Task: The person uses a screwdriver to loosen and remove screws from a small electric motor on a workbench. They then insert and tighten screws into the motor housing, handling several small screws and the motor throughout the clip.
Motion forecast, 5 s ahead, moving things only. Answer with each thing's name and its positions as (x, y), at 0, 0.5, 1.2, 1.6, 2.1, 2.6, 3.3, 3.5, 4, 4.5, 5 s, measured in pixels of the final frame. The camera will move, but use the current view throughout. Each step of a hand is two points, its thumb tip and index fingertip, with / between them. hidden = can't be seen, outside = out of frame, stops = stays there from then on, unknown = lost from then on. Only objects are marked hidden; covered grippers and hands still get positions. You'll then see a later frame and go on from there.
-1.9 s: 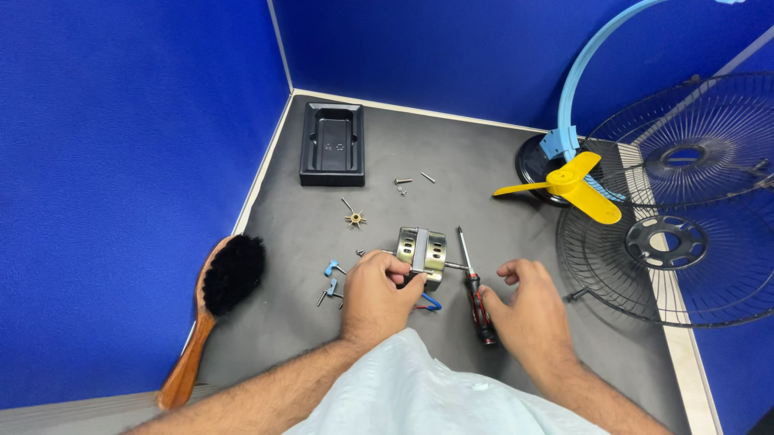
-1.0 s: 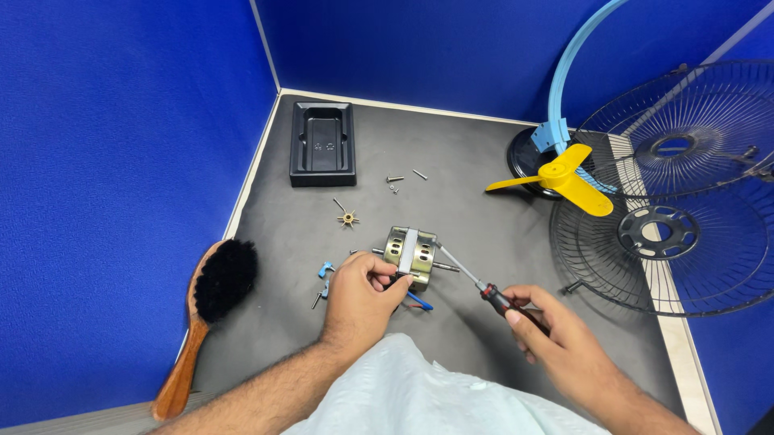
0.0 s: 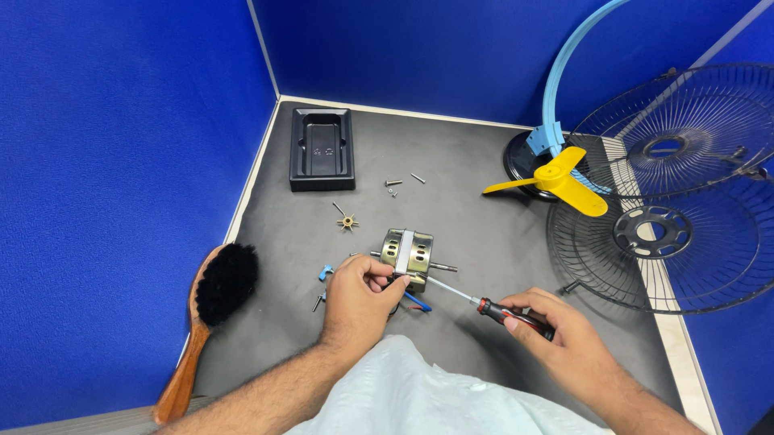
screwdriver with red and black handle: (487, 307) (489, 299) (490, 293) (489, 297) (492, 287) (491, 279) (492, 285) stops
left hand: (406, 281)/(390, 279) (406, 281)/(390, 279) (406, 281)/(391, 281) (407, 282)/(391, 282) (407, 283)/(390, 282) (405, 283)/(389, 283) (405, 283)/(389, 285) (404, 283)/(389, 285) (403, 283)/(388, 283) (402, 279)/(389, 283) (394, 269)/(391, 274)
right hand: (506, 326)/(499, 313) (511, 316)/(507, 297) (524, 309)/(528, 299) (521, 304)/(516, 299) (534, 291)/(531, 282) (537, 274)/(529, 268) (531, 267)/(522, 294) (525, 288)/(519, 294) (529, 286)/(528, 278) (511, 286)/(512, 291) (512, 304)/(509, 286)

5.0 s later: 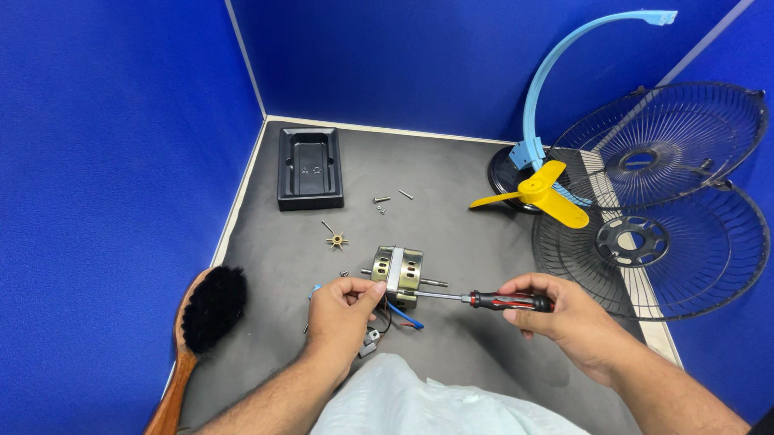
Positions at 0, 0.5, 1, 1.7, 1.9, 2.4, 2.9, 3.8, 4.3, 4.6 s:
left hand: (384, 284)/(381, 290) (384, 292)/(363, 286) (379, 294)/(386, 252) (378, 298)/(384, 257) stops
right hand: (501, 316)/(497, 297) (508, 313)/(506, 307) (509, 292)/(506, 320) (510, 291)/(504, 306) (500, 310)/(502, 295) (501, 302)/(505, 293) (500, 316)/(505, 298) (505, 278)/(498, 297) (509, 267)/(508, 302) (498, 303)/(495, 289)

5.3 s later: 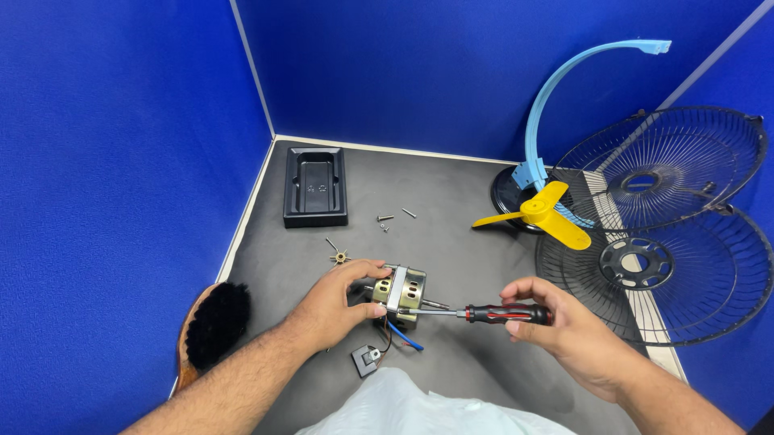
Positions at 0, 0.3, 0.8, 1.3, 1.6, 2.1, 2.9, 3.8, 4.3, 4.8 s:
right hand: (504, 328)/(498, 301) (507, 295)/(508, 308) (509, 302)/(507, 295) (507, 326)/(511, 318) (507, 305)/(512, 324) (498, 330)/(503, 318) (504, 322)/(511, 319) (516, 299)/(520, 339) (517, 315)/(520, 336) (505, 319)/(503, 315)

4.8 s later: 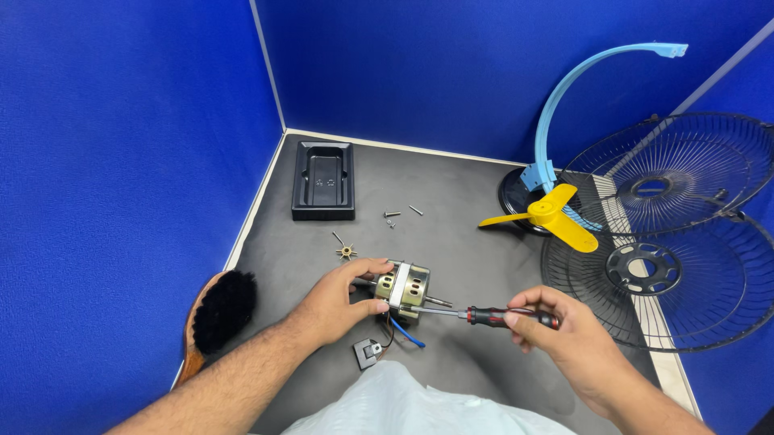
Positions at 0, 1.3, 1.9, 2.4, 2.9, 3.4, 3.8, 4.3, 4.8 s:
right hand: (508, 318)/(506, 314) (506, 331)/(512, 305) (508, 304)/(503, 307) (524, 315)/(513, 295) (523, 300)/(510, 305) (521, 297)/(516, 312) (509, 323)/(504, 304) (515, 323)/(517, 312) (517, 308)/(511, 320)

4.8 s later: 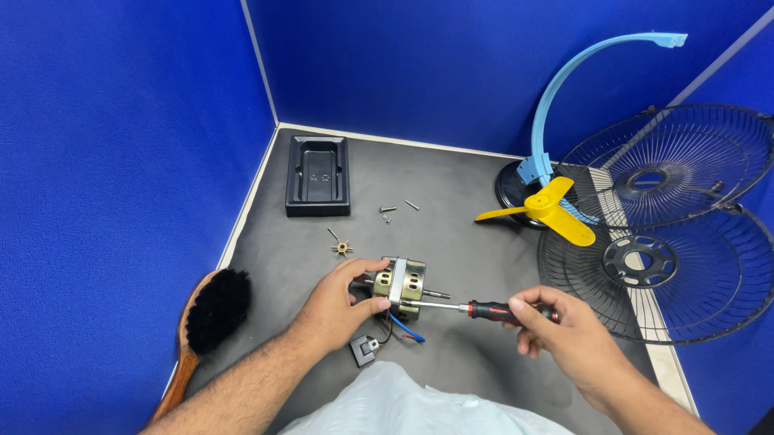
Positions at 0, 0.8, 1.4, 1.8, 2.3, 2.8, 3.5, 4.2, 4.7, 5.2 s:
right hand: (515, 303)/(510, 315) (512, 328)/(509, 309) (520, 310)/(510, 300) (517, 319)/(515, 308) (511, 325)/(511, 307) (512, 329)/(511, 305) (515, 306)/(516, 309) (516, 291)/(505, 315) (515, 297)/(512, 304) (505, 313)/(505, 308)

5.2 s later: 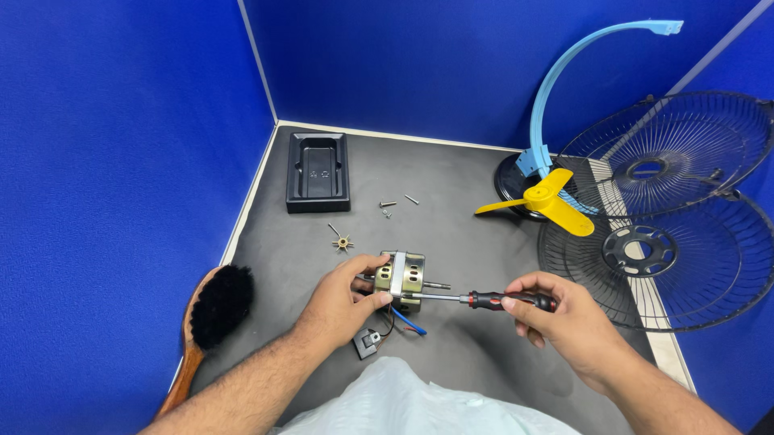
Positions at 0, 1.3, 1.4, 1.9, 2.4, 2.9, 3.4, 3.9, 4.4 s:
screwdriver with red and black handle: (478, 300) (478, 302) (476, 307) (478, 309) (475, 315) (475, 316) (481, 319) (489, 295) (494, 290)
left hand: (387, 299)/(389, 261) (388, 300)/(391, 263) (388, 300)/(391, 263) (388, 299)/(390, 262) (387, 301)/(391, 262) (386, 298)/(391, 261) (389, 298)/(395, 258) (346, 297)/(328, 272) (334, 317)/(308, 299)
right hand: (505, 304)/(505, 300) (500, 313)/(501, 307) (499, 309)/(500, 318) (492, 328)/(486, 308) (485, 323)/(482, 313) (485, 308)/(488, 315) (487, 333)/(490, 337) (492, 322)/(498, 303) (485, 310)/(494, 284)

